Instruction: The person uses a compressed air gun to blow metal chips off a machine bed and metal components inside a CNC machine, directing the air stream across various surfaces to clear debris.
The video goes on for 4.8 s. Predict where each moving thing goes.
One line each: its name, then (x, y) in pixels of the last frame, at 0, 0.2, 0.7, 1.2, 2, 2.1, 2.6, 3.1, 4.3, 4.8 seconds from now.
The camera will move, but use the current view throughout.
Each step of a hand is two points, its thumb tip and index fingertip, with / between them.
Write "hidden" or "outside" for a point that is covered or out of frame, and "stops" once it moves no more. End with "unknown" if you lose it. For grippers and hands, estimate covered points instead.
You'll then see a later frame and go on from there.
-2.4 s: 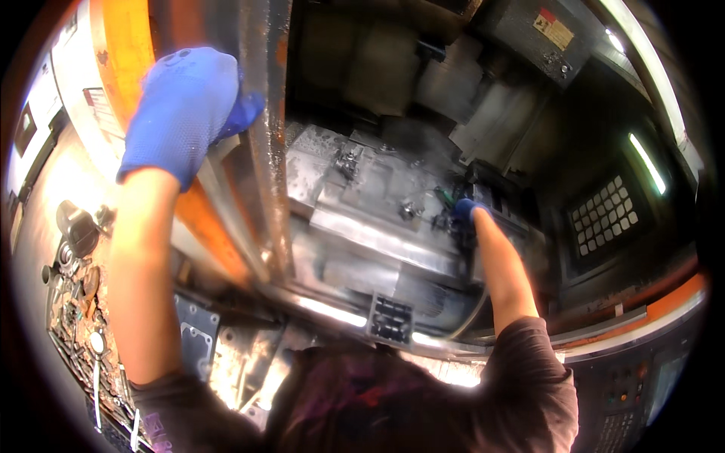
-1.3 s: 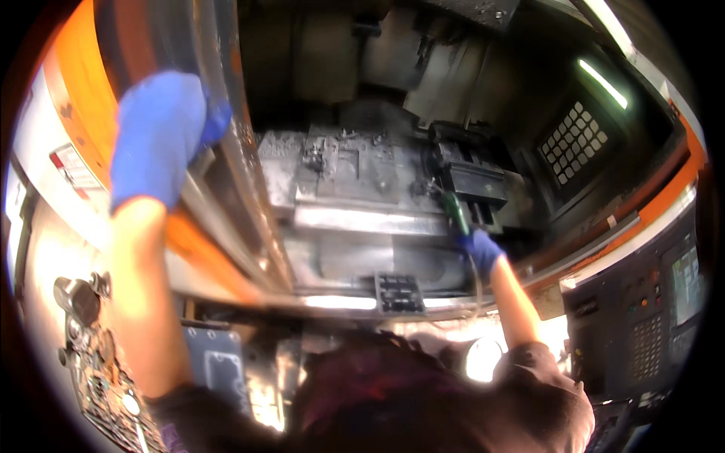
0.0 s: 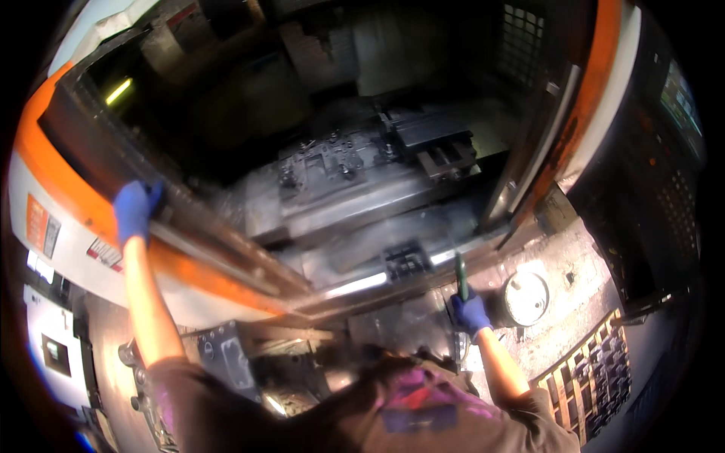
green air blow gun with long nozzle: (461, 277) (456, 282) hidden hidden hidden hidden hidden (632, 214) (406, 194) (385, 150)
left hand: (161, 180)/(148, 195) (210, 186)/(195, 197) (388, 265)/(368, 252) (427, 287)/(411, 265) (393, 345)/(382, 335) (396, 343)/(386, 335) (379, 332)/(377, 330) (342, 273)/(344, 271) (346, 202)/(345, 198) unknown
right hand: (455, 299)/(458, 294) (424, 297)/(425, 299) (339, 289)/(341, 289) (354, 293)/(354, 292) (463, 298)/(461, 297) (466, 297)/(464, 296) (489, 286)/(487, 283) (596, 211)/(597, 200) (406, 205)/(401, 200) (392, 155)/(392, 163)

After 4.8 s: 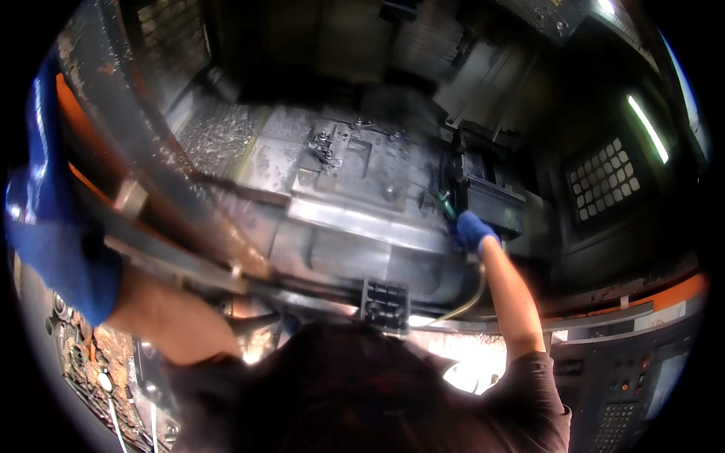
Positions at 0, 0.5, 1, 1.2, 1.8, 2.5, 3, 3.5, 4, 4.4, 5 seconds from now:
green air blow gun with long nozzle: (449, 210) (444, 205) (443, 202) (438, 183) (432, 184) (434, 188) (432, 182) (433, 184) (429, 190) stops
right hand: (452, 222)/(447, 228) (448, 223)/(445, 230) (450, 216)/(450, 224) (452, 212)/(458, 212) (440, 205)/(442, 207) (442, 200)/(439, 206) (436, 201)/(437, 202) (433, 201)/(432, 203) stops

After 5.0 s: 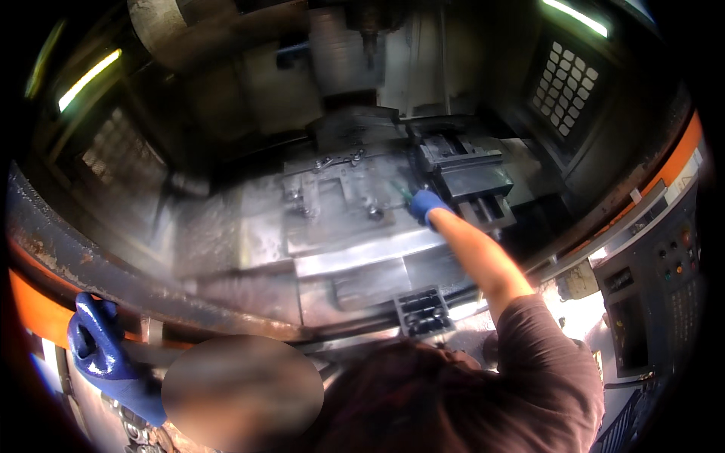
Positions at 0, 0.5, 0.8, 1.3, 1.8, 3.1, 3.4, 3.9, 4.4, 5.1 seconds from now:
green air blow gun with long nozzle: (406, 195) (391, 192) (389, 191) (391, 195) (367, 204) (353, 207) (362, 207) (360, 208) (360, 208) (360, 224)
right hand: (413, 209)/(411, 204) (393, 201)/(394, 195) (391, 202)/(393, 196) (396, 204)/(396, 198) (377, 210)/(372, 204) (367, 216)/(362, 209) (372, 216)/(366, 209) (369, 216)/(365, 209) (369, 217)/(365, 205) (369, 232)/(365, 226)

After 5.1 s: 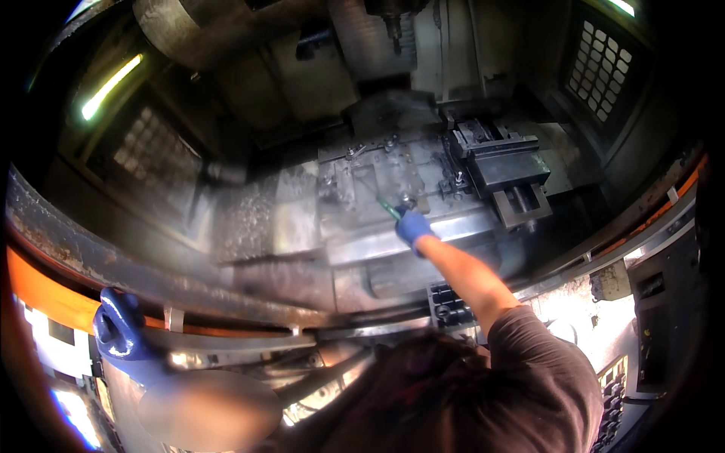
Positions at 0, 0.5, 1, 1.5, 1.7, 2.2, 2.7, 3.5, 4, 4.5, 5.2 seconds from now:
green air blow gun with long nozzle: (392, 212) (387, 205) (396, 214) (406, 233) (413, 236) (404, 239) (401, 242) (403, 238) (404, 240) (413, 235) (451, 196)
left hand: (109, 295)/(125, 302) (113, 295)/(125, 303) (111, 292)/(124, 300) (103, 293)/(128, 306) (104, 288)/(126, 296) (107, 290)/(124, 296) (109, 291)/(120, 296) (105, 291)/(122, 297) (107, 291)/(117, 292) stops
right hand: (401, 220)/(397, 214) (395, 213)/(391, 207) (403, 224)/(398, 215) (419, 245)/(414, 233) (423, 250)/(418, 237) (414, 253)/(409, 238) (410, 259)/(406, 248) (413, 254)/(409, 244) (412, 256)/(410, 240) (423, 253)/(421, 238) (463, 214)/(462, 217)

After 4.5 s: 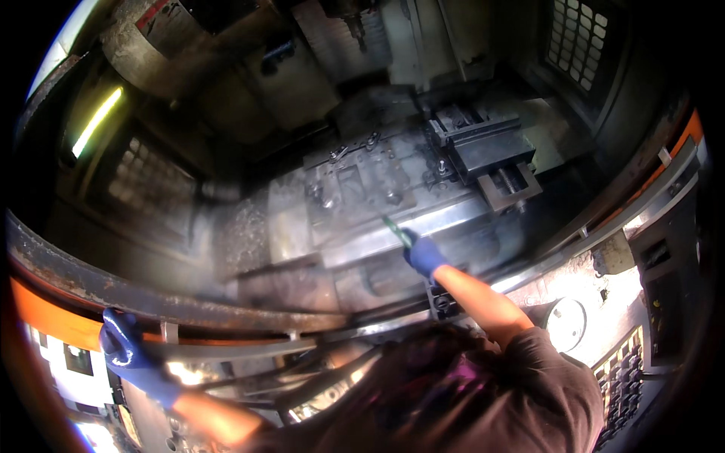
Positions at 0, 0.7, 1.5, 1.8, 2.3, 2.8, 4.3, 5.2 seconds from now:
green air blow gun with long nozzle: (398, 231) (428, 188) (423, 186) (429, 180) (430, 181) (426, 184) (397, 170) (363, 188)
left hand: (109, 313)/(120, 313) (118, 319)/(119, 311) (123, 319)/(115, 306) (125, 324)/(115, 307) (125, 328)/(115, 310) (123, 327)/(110, 308) (119, 333)/(139, 338) (116, 331)/(131, 331)
right hand: (409, 248)/(405, 233) (442, 204)/(442, 207) (430, 201)/(430, 208) (437, 198)/(440, 206) (439, 199)/(442, 205) (437, 202)/(443, 210) (405, 185)/(406, 184) (367, 199)/(369, 195)

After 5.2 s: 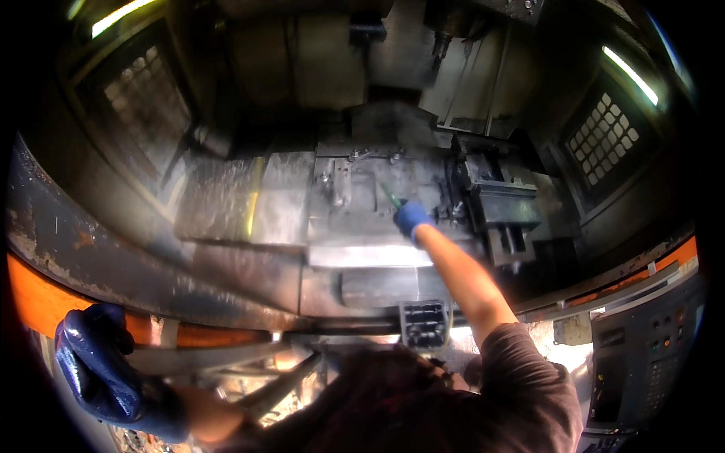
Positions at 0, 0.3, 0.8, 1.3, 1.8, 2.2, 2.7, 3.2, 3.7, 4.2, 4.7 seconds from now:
green air blow gun with long nozzle: (394, 200) (393, 208) (401, 224) (417, 253) (445, 282) (418, 363) (433, 410) (428, 441) (508, 449) (523, 438) (512, 442)
left hand: (82, 322)/(107, 322) (83, 312)/(101, 309) (75, 302)/(106, 309) (77, 338)/(57, 306) (470, 300)/(462, 279) (423, 376)/(427, 370) (428, 424)/(431, 419) (429, 450)/(431, 441) outside (518, 450)/(514, 441) outside/(503, 449)
right hand: (395, 213)/(396, 210) (395, 220)/(394, 214) (408, 247)/(405, 238) (423, 275)/(417, 256) (453, 324)/(457, 290) (550, 326)/(547, 325) (549, 406)/(548, 404) (539, 433)/(535, 434) (521, 451)/(517, 452) (534, 445)/(530, 445) (520, 447)/(518, 446)

